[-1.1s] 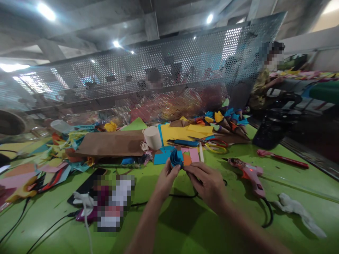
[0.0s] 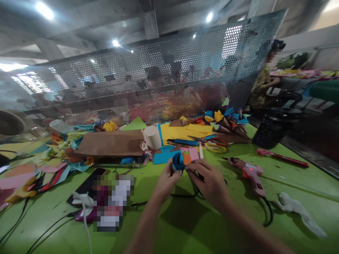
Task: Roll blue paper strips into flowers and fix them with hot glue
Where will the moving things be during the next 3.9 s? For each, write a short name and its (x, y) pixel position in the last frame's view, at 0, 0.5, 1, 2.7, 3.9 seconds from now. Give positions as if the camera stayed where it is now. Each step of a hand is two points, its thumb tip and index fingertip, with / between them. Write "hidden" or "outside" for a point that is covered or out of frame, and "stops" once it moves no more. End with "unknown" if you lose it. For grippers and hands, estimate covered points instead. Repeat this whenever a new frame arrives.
pink hot glue gun: (251, 173) (251, 173) (251, 173) (250, 159) (208, 163)
left hand: (183, 169)/(182, 162) (182, 170)/(181, 165) (182, 170)/(181, 163) (178, 168)/(178, 162) (177, 166)/(176, 158)
right hand: (190, 169)/(185, 170) (193, 167)/(189, 166) (190, 172)/(184, 170) (249, 169)/(262, 159) (206, 172)/(213, 180)

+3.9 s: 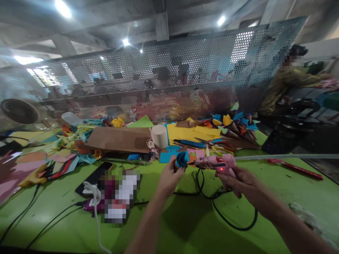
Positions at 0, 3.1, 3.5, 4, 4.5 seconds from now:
pink hot glue gun: (220, 164) (218, 167) (218, 166) (247, 169) (248, 173)
right hand: (217, 174)/(223, 183) (215, 175)/(225, 185) (216, 174)/(226, 184) (242, 173)/(243, 179) (232, 170)/(229, 171)

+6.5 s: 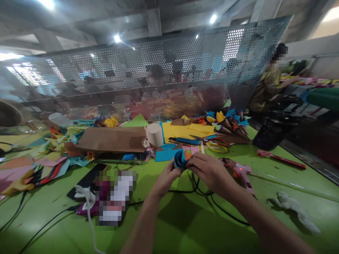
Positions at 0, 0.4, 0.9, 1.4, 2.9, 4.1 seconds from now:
left hand: (183, 169)/(185, 163) (181, 169)/(181, 168) (183, 169)/(185, 161) (185, 171)/(185, 163) (184, 171)/(182, 158) (180, 165)/(178, 156)
right hand: (189, 165)/(188, 169) (190, 165)/(189, 170) (195, 167)/(191, 167) (200, 161)/(198, 160) (184, 146)/(185, 142) (221, 139)/(217, 141)

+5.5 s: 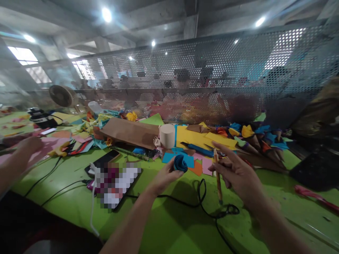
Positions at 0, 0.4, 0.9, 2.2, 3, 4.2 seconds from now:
rolled blue paper flower: (180, 164) (181, 165) (184, 166) (186, 170) stops
yellow wooden pencil: (218, 176) (246, 163) (220, 166) (216, 170) (225, 167) (223, 167)
right hand: (213, 162)/(212, 149) (224, 159)/(215, 161) (208, 166)/(206, 166) (202, 169)/(200, 172) (210, 166)/(208, 168) (207, 166)/(205, 167)

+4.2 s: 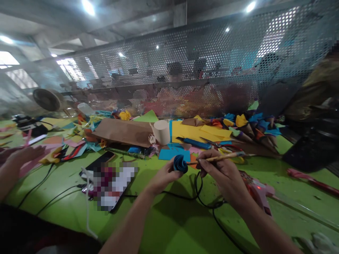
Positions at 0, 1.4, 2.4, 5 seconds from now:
rolled blue paper flower: (180, 164) (181, 166) (179, 155) hidden
yellow wooden pencil: (216, 159) (232, 155) (198, 168) (197, 169)
left hand: (183, 173)/(184, 164) (184, 173)/(185, 162) (186, 164)/(179, 160) unknown
right hand: (200, 159)/(199, 161) (211, 152)/(206, 151) (195, 165)/(189, 162) (194, 165)/(191, 165)

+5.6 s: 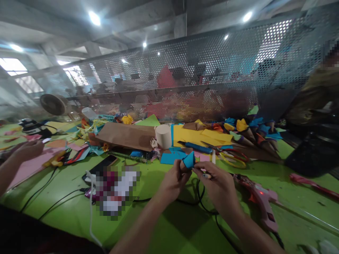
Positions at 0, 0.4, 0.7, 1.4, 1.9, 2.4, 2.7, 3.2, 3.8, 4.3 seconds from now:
rolled blue paper flower: (188, 162) (188, 162) (187, 163) (187, 163) (183, 161) (179, 158) stops
yellow wooden pencil: (202, 172) (201, 173) (200, 174) (199, 175) (199, 180) (201, 179) (201, 176) (199, 177) stops
left hand: (189, 172)/(184, 170) (188, 173)/(184, 170) (188, 173)/(184, 170) (190, 171)/(185, 169) (190, 167)/(182, 166) (182, 164)/(178, 166) (180, 163)/(179, 166) (182, 164)/(181, 166) stops
right hand: (197, 171)/(194, 170) (196, 171)/(192, 171) (196, 172)/(193, 172) (197, 172)/(191, 170) (194, 174)/(191, 170) (196, 174)/(193, 169) (196, 171)/(189, 168) (194, 172)/(185, 167) (193, 176)/(184, 172) (191, 176)/(181, 171)

